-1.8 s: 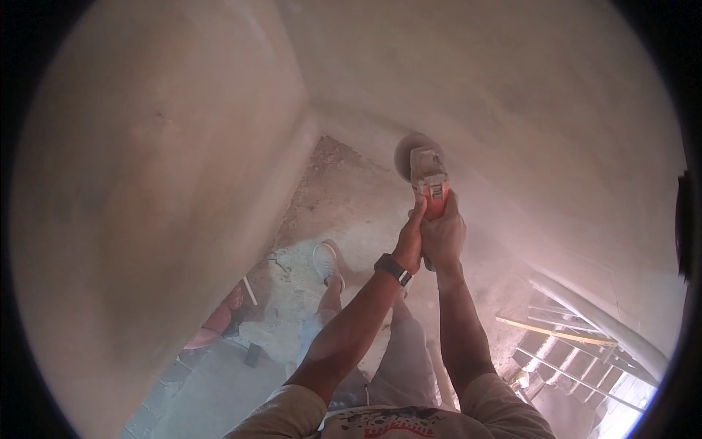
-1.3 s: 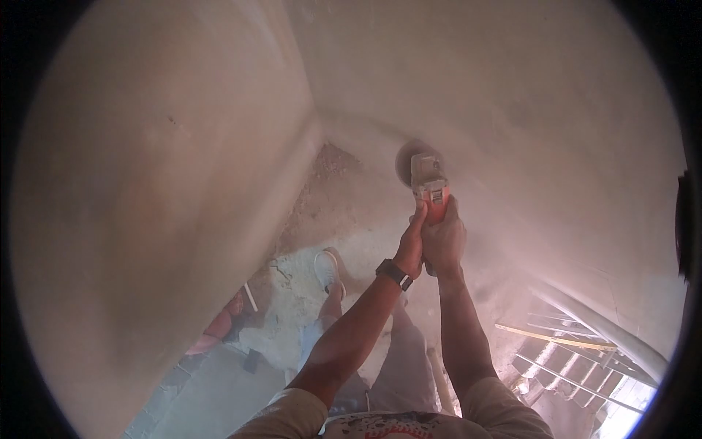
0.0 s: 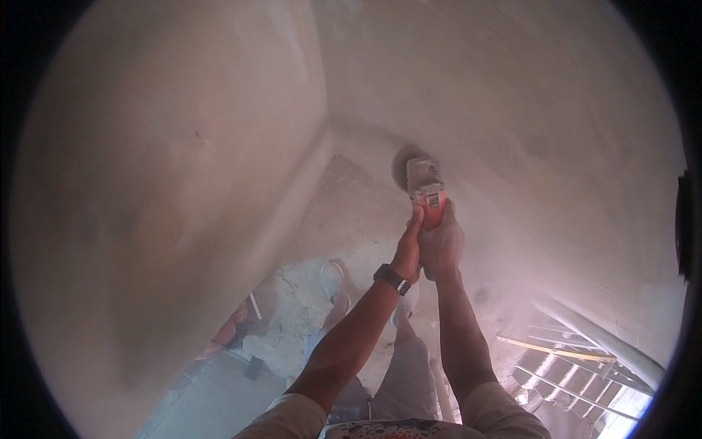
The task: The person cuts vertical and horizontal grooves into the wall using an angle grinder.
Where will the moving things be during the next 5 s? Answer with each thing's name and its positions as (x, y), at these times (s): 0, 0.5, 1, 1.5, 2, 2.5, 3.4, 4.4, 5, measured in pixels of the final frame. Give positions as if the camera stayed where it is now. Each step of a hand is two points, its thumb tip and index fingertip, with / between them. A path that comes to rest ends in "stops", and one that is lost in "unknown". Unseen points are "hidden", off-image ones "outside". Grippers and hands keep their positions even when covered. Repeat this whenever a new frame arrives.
orange angle grinder: (426, 191) (419, 187) (407, 179) (401, 175) (394, 173) (388, 168) (380, 162) (377, 154) (385, 147)
left hand: (416, 207)/(433, 206) (406, 203)/(427, 203) (393, 193)/(417, 192) (387, 190)/(415, 189) (381, 187)/(408, 185) unknown
right hand: (416, 210)/(439, 205) (410, 206)/(435, 198) (396, 196)/(423, 190) (391, 193)/(415, 188) (386, 189)/(411, 183) (379, 187)/(406, 181) (375, 179)/(398, 178) (371, 171)/(394, 171) (380, 166)/(401, 166)

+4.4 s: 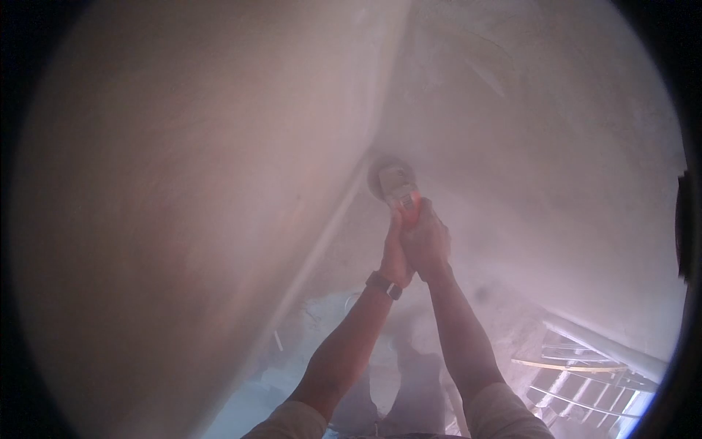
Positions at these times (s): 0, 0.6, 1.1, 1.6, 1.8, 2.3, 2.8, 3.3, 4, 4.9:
orange angle grinder: (401, 195) (409, 189) (397, 194) (382, 193) (379, 193) (384, 195) (376, 194) (375, 196) (367, 194) (365, 193)
left hand: (391, 210)/(421, 204) (399, 205)/(426, 200) (386, 207)/(415, 200) (370, 205)/(399, 201) (367, 205)/(397, 200) (371, 205)/(403, 203) (362, 204)/(393, 201) (361, 205)/(394, 203) (353, 203)/(386, 199) (352, 204)/(383, 198)
right hand: (397, 211)/(416, 211) (405, 207)/(423, 206) (393, 208)/(410, 201) (377, 206)/(394, 207) (374, 205)/(391, 205) (378, 207)/(396, 208) (372, 206)/(389, 208) (370, 207)/(387, 207) (364, 205)/(380, 205) (359, 206)/(380, 205)

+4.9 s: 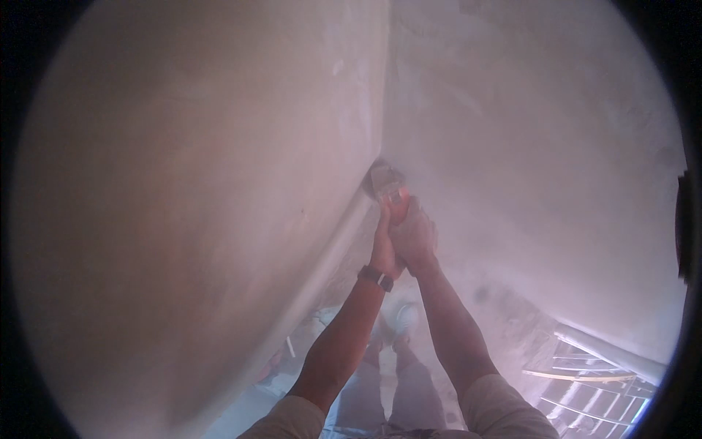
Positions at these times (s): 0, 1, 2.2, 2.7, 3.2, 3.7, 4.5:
orange angle grinder: (393, 194) (406, 221) (433, 272) (407, 278) (391, 268) stops
small red sanding disc: (453, 300) (453, 300) (453, 300) (453, 300) (453, 300) (448, 296) (437, 288)
left hand: (379, 204)/(410, 200) (395, 235)/(422, 227) (435, 298)/(450, 297) (426, 292)/(417, 296) (400, 281)/(386, 283) (406, 281)/(388, 279) (404, 281)/(395, 280)
right hand: (387, 206)/(406, 207) (401, 234)/(417, 224) (447, 277)/(440, 276) (424, 291)/(423, 287) (443, 288)/(448, 278) (442, 284)/(447, 276) (434, 277)/(427, 274)

